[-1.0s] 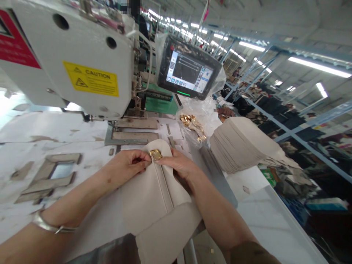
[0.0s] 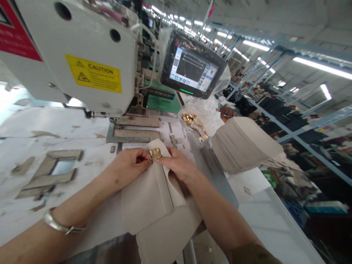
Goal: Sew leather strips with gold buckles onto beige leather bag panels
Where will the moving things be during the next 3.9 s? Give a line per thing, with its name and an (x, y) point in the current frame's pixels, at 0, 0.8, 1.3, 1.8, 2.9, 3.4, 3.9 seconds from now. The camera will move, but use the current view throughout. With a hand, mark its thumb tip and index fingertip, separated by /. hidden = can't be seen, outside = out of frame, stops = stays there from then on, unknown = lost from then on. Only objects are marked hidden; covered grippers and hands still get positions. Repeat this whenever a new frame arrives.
beige leather panel with strap and gold buckle: (152, 189) (150, 189) (149, 190) (225, 203) hidden hidden hidden
beige leather bag panel: (167, 233) (167, 233) (167, 233) (167, 233) (147, 201) (154, 191) (155, 141)
left hand: (152, 161)/(150, 163) (152, 161)/(151, 164) (148, 163)/(150, 165) (141, 157)/(141, 159) (141, 153)/(135, 152) (128, 156)/(134, 156) (142, 169)/(141, 153)
right hand: (152, 159)/(152, 153) (155, 162)/(154, 154) (150, 163)/(151, 154) (223, 182)/(218, 177) (185, 170)/(188, 156) (179, 166)/(173, 162) (170, 127)/(168, 125)

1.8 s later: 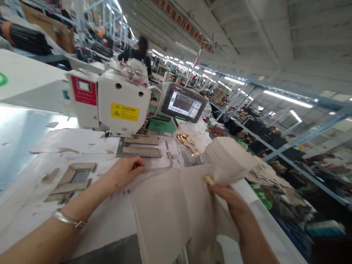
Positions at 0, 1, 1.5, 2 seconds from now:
beige leather bag panel: (159, 211) (150, 205) (153, 199) (154, 157)
left hand: (145, 169)/(144, 171) (147, 164)/(141, 164) (134, 169)/(138, 169) (144, 181)/(143, 168)
right hand: (209, 187)/(206, 185) (180, 180)/(182, 169) (175, 176)/(170, 174) (167, 145)/(165, 144)

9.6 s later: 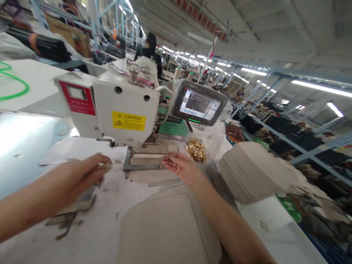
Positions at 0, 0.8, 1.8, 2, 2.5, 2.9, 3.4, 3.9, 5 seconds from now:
beige leather strip: hidden (157, 167) (153, 155) (154, 156) (153, 155) stops
gold buckle: (167, 159) (163, 171) (168, 154) (168, 156) (171, 157) (171, 154) (173, 155) (173, 157) (173, 158)
right hand: (171, 156)/(171, 156) (160, 178)/(154, 163) (159, 153)/(165, 153) (160, 154)/(165, 155) (166, 156)/(173, 157) (168, 154)/(173, 155) (168, 153)/(173, 151) (167, 155)/(171, 153) (170, 157)/(171, 158)

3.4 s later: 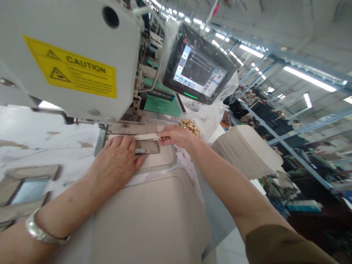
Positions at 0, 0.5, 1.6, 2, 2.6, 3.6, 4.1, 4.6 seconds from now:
beige leather strip: (137, 137) (139, 138) (135, 138) (135, 138) (131, 137) (89, 131) (122, 133) (136, 135)
gold buckle: (163, 138) (164, 140) (163, 141) (162, 141) (158, 140) (126, 134) (151, 136) (163, 137)
left hand: (145, 157)/(135, 146) (145, 155)/(135, 146) (152, 152)/(148, 144) (130, 153)/(124, 143) (122, 153)/(114, 150) (75, 150)/(60, 148) (95, 154)/(94, 143) (105, 158)/(106, 159)
right hand: (157, 135)/(163, 133) (156, 137)/(161, 135) (159, 140)/(161, 141) (159, 141)/(161, 142) (153, 140)/(156, 142) (121, 135)/(120, 136) (146, 136)/(147, 138) (157, 136)/(158, 138)

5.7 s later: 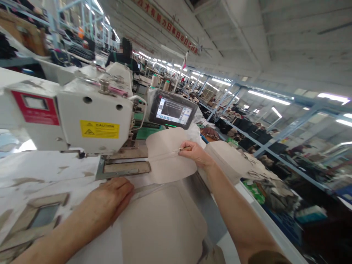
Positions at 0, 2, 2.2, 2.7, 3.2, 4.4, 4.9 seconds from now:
beige leather bag panel: (157, 226) (135, 173) (136, 174) (132, 173) (143, 173) stops
left hand: (131, 194)/(133, 195) (130, 220)/(125, 192) (129, 217)/(122, 189) (127, 219)/(123, 188) (128, 215)/(123, 192) outside unknown

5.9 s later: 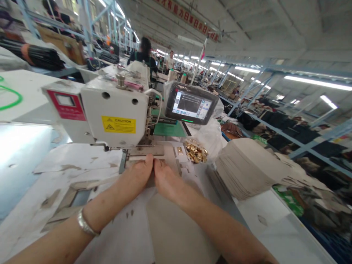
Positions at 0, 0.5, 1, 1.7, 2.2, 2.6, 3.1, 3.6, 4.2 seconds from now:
beige leather strip: (152, 163) (152, 159) (153, 157) (155, 157) (154, 157) (155, 157) (155, 157) (154, 157) (146, 157)
gold buckle: (161, 164) (164, 158) (167, 157) (169, 159) (169, 158) (169, 157) (170, 157) stops
left hand: (144, 170)/(151, 164) (154, 171)/(154, 159) (154, 172)/(152, 157) (154, 171)/(152, 157) (154, 171)/(152, 158) (154, 171)/(152, 158) (154, 171)/(153, 158) (154, 171)/(152, 157) (159, 169)/(160, 159)
right hand: (159, 173)/(151, 168) (158, 158)/(164, 160) (161, 155)/(165, 157) (163, 157)/(167, 158) (161, 155)/(168, 153) (164, 155)/(168, 155) (165, 156)/(168, 155) (163, 158)/(167, 156) (164, 158)/(167, 157)

